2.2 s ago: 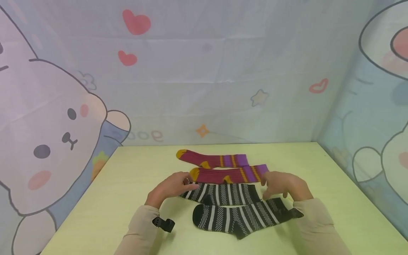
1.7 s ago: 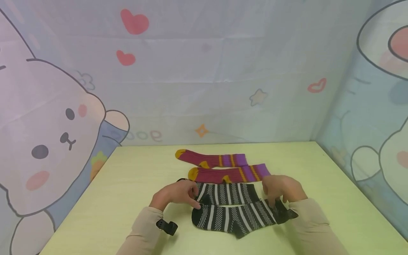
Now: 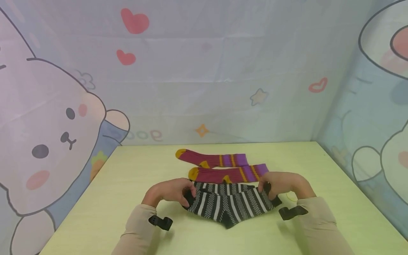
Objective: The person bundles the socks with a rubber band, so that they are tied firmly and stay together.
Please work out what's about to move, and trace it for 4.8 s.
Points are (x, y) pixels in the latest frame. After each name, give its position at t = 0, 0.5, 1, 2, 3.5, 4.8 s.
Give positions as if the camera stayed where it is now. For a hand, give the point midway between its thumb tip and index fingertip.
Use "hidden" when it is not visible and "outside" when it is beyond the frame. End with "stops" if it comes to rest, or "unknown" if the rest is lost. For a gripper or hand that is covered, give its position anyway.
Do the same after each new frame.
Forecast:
black and white striped sock: (229, 208) (218, 190) (217, 176) (215, 193) (215, 196) (218, 197)
left hand: (190, 196) (183, 179) (181, 164) (179, 176) (180, 181) (182, 186)
right hand: (261, 190) (251, 180) (248, 170) (246, 188) stops

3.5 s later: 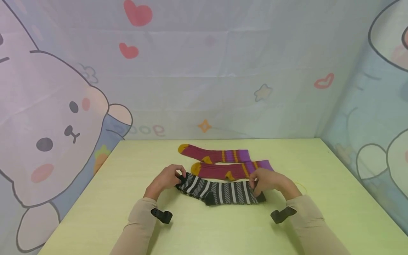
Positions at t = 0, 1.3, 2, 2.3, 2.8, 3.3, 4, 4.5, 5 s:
black and white striped sock: (217, 192) (220, 193) (226, 193) stops
left hand: (182, 176) (185, 181) (191, 183) (192, 183) (192, 176) (190, 168) (194, 163) (198, 165) (199, 166)
right hand: (250, 188) (251, 185) (257, 186) (260, 185) (259, 178) (261, 169) (265, 167) (264, 168) (261, 164)

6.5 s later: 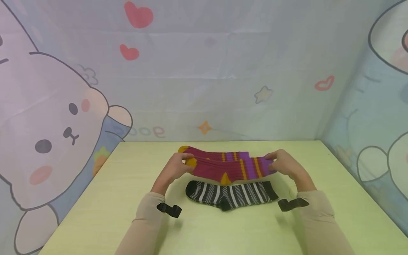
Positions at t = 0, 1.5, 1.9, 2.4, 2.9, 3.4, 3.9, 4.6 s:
maroon sock with purple cuff: (228, 171) (227, 194) stops
left hand: (194, 160) (191, 173) (190, 174) (189, 178) (188, 179) (188, 181) (187, 185) (186, 186)
right hand: (262, 161) (264, 184) stops

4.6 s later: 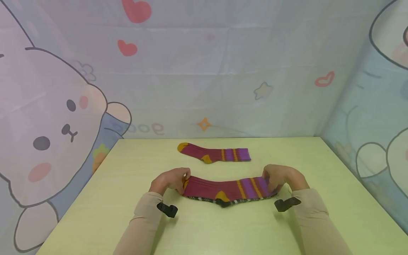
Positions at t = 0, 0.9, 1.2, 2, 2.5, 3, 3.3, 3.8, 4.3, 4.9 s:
left hand: (186, 183) (186, 183) (188, 181) (190, 182) (190, 184) (190, 183) (191, 177) (188, 159) (182, 148) (186, 145)
right hand: (261, 182) (261, 181) (261, 181) (261, 182) (261, 182) (260, 181) (257, 171) (249, 158) (244, 149) (242, 147)

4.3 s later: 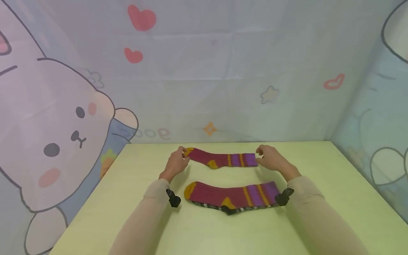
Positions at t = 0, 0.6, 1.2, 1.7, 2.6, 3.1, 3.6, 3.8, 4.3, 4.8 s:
maroon sock with purple cuff: (219, 160) (219, 160) (220, 160) (220, 162) (219, 163) (218, 162) (219, 164) (219, 164) (222, 169) (224, 174)
right hand: (251, 154) (249, 151) (249, 154) (247, 156) (245, 156) (244, 157) (246, 158) (246, 158) (251, 159) (255, 166)

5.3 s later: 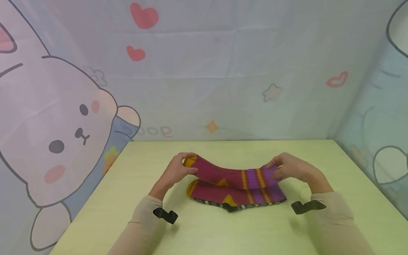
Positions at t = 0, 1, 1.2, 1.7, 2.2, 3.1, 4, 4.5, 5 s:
maroon sock with purple cuff: (229, 178) (236, 191) (235, 191) (233, 190) stops
left hand: (196, 160) (202, 171) (201, 171) (202, 169) (200, 176) (198, 182) stops
right hand: (264, 170) (275, 179) (273, 180) (271, 184) (269, 185) stops

